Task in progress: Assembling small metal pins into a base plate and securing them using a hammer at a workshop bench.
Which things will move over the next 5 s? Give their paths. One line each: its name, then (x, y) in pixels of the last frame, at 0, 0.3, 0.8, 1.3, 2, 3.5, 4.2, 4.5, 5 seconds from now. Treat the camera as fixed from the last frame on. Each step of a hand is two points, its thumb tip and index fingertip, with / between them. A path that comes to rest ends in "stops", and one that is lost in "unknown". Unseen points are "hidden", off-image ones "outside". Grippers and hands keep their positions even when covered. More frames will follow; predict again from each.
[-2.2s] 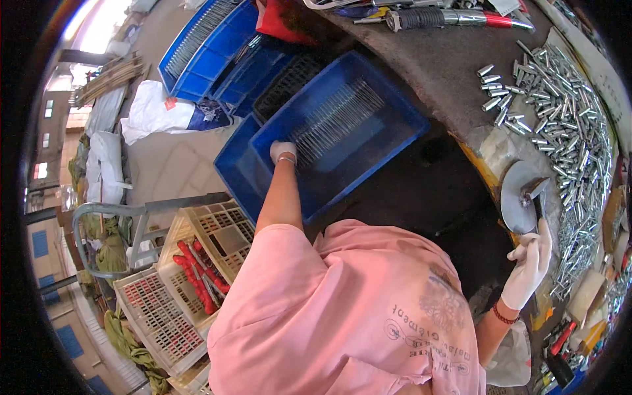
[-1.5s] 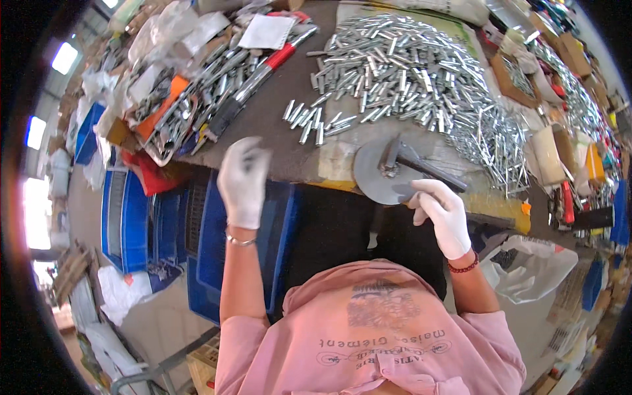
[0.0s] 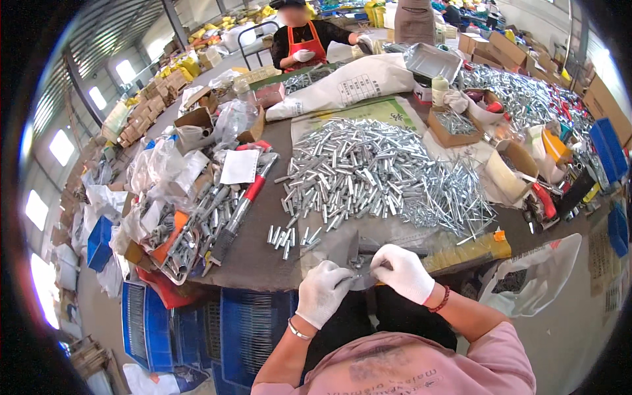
small hammer with dark handle: (377, 249) (377, 249) (377, 249) (377, 249) (377, 249) (377, 249) (359, 252) (379, 231) (359, 256)
metal socket sleeve: (353, 277) (344, 266) (348, 273) (348, 271) (346, 268) (342, 270) (353, 255) (355, 258) (338, 271)
thin metal rod: (365, 276) (360, 265) (361, 271) (358, 268) (364, 263) (350, 270) (368, 261) (374, 258) (359, 267)
left hand: (351, 281)/(350, 276) (344, 272)/(341, 266) (343, 279)/(342, 273) (342, 277)/(341, 271) (342, 272)/(341, 269) (342, 275)/(343, 268) (354, 264)/(353, 261) (357, 264)/(354, 262) (338, 274)/(335, 272)
right hand: (379, 270)/(377, 265) (378, 262)/(379, 262) (376, 270)/(373, 269) (374, 268)/(370, 267) (420, 216)/(419, 217) (355, 266)/(336, 249) (377, 257)/(353, 234) (400, 232)/(387, 220) (386, 268)/(368, 251)

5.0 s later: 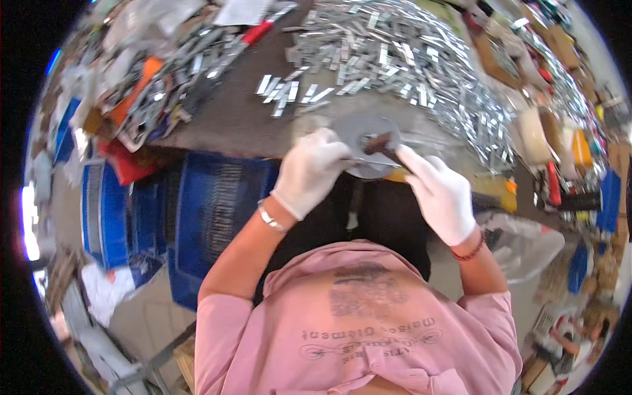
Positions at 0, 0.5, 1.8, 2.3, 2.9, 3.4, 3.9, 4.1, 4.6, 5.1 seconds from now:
small hammer with dark handle: (389, 151) (397, 169) (403, 139) stops
metal socket sleeve: (348, 160) (364, 168) (373, 154) (361, 155) (166, 248) hidden hidden hidden hidden hidden
thin metal rod: (375, 164) (386, 174) (384, 176) (368, 181) (191, 261) hidden hidden hidden hidden hidden
left hand: (347, 164)/(345, 160) (359, 172)/(359, 166) (368, 165)/(367, 141) (363, 174)/(350, 141) (179, 250)/(168, 243) (207, 247)/(206, 247) (208, 260)/(208, 260) (218, 243)/(220, 243) (196, 207)/(196, 209) (290, 115)/(283, 105)
right hand: (410, 178)/(400, 148) (425, 191)/(403, 168) (394, 195)/(386, 190) (373, 202)/(366, 196) (399, 148)/(389, 128) (410, 155)/(399, 133) (404, 157)/(394, 137) (409, 157)/(400, 140) (401, 156)/(391, 146) (411, 190)/(405, 179)

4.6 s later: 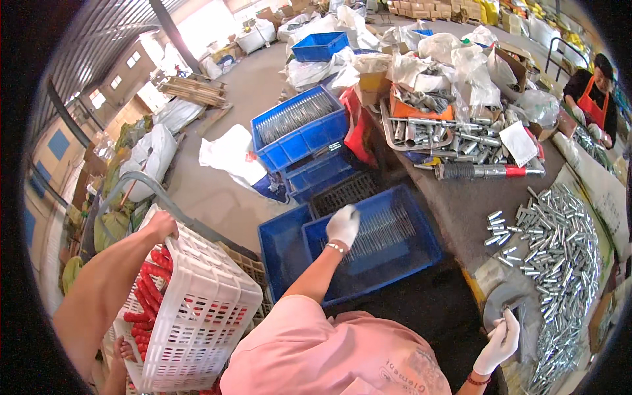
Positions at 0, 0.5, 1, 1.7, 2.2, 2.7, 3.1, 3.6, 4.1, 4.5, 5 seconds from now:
metal socket sleeve: hidden (481, 228) (489, 250) (490, 307) (490, 306) (486, 308) (485, 307) (486, 307) (485, 310) (487, 307) (480, 312)
thin metal rod: hidden hidden hidden (498, 324) (495, 317) (491, 317) (491, 320) (493, 321) (491, 319) (491, 313) (486, 330)
left hand: (358, 212)/(355, 213) (481, 237)/(482, 226) (490, 256)/(495, 248) (485, 304)/(489, 302) (484, 304)/(489, 301) (482, 306)/(487, 303) (480, 304)/(487, 303) (480, 306)/(487, 305) (475, 307)/(485, 305) (480, 302)/(489, 300) (475, 309)/(481, 309)
right hand: (504, 324)/(506, 312) (492, 347)/(498, 337) (533, 370)/(540, 366) (502, 340)/(503, 337) (499, 331)/(499, 329) (498, 327)/(497, 327) (525, 340)/(527, 337) (537, 339)/(537, 341) (502, 324)/(504, 323) (494, 316)/(496, 315) (506, 331)/(515, 325)

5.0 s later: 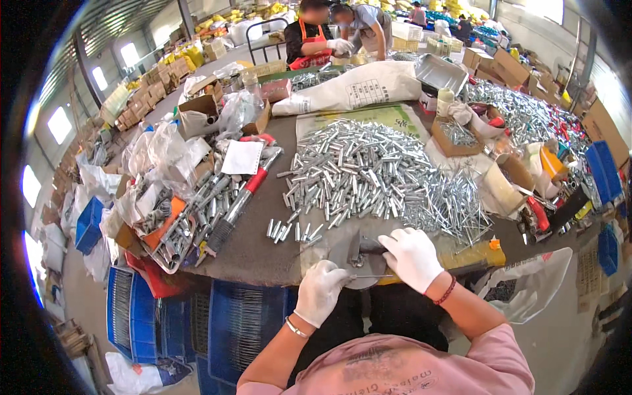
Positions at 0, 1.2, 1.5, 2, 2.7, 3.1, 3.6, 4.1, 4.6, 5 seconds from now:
metal socket sleeve: (351, 276) (343, 268) (345, 273) (345, 272) (332, 280) (248, 330) hidden hidden hidden hidden
thin metal rod: (372, 276) (363, 269) (365, 273) (364, 279) (345, 299) (272, 344) hidden hidden hidden hidden
left hand: (345, 280)/(347, 275) (337, 268)/(342, 264) (344, 276)/(344, 271) (341, 275)/(343, 270) (339, 290)/(323, 272) (257, 336)/(250, 330) (244, 348)/(245, 352) (227, 370)/(229, 372) (215, 264)/(210, 257) (256, 222)/(255, 208)
right hand: (386, 256)/(385, 246) (394, 274)/(374, 258) (383, 263)/(373, 243) (374, 285)/(379, 282) (354, 313)/(350, 308) (345, 308)/(333, 299) (362, 302)/(355, 299) (354, 314)/(344, 311) (362, 314)/(353, 310) (390, 307)/(386, 299)

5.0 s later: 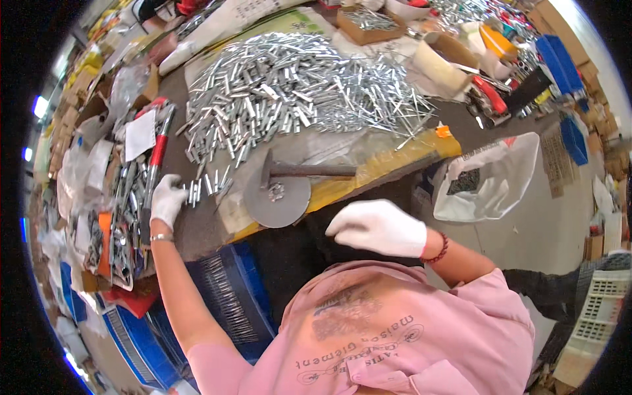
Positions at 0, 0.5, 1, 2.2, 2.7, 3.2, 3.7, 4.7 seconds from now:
metal socket sleeve: (184, 193) (262, 210) (267, 206) (275, 211) (274, 212) (274, 212) hidden hidden
left hand: (183, 190)/(177, 175) (262, 217)/(259, 209) (275, 208)/(273, 204) (274, 218)/(271, 214) (277, 218)/(277, 214) (278, 211)/(275, 207) stops
right hand: (341, 241)/(333, 233) (380, 127)/(381, 127) (314, 190)/(310, 187) (311, 190)/(309, 185) (344, 137)/(350, 138) (338, 129)/(342, 132) (272, 208)/(247, 195) (279, 209)/(255, 193)

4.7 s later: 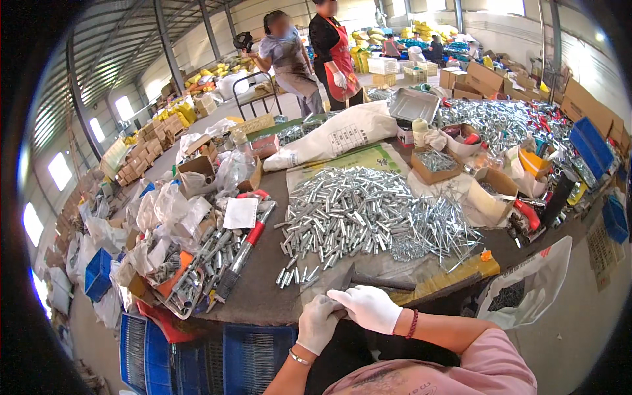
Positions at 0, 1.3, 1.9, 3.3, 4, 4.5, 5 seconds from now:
small hammer with dark handle: (376, 281) (368, 278) (360, 297) (369, 292) (373, 283) stops
metal socket sleeve: hidden (347, 305) (348, 308) (349, 307) (347, 312) (341, 314) (290, 346)
thin metal rod: hidden (368, 299) (363, 304) (366, 302) (363, 314) (356, 332) (314, 357)
left hand: (343, 311)/(342, 306) (344, 309)/(343, 304) (344, 314)/(343, 308) (345, 314)/(344, 309) (345, 317)/(343, 311) (342, 326)/(327, 309) (298, 354)/(283, 343)
right hand: (346, 309)/(331, 292) (384, 281)/(374, 271) (395, 304)/(367, 296) (395, 308)/(372, 298) (378, 320)/(381, 314) (363, 346)/(360, 342) (328, 363)/(325, 364)

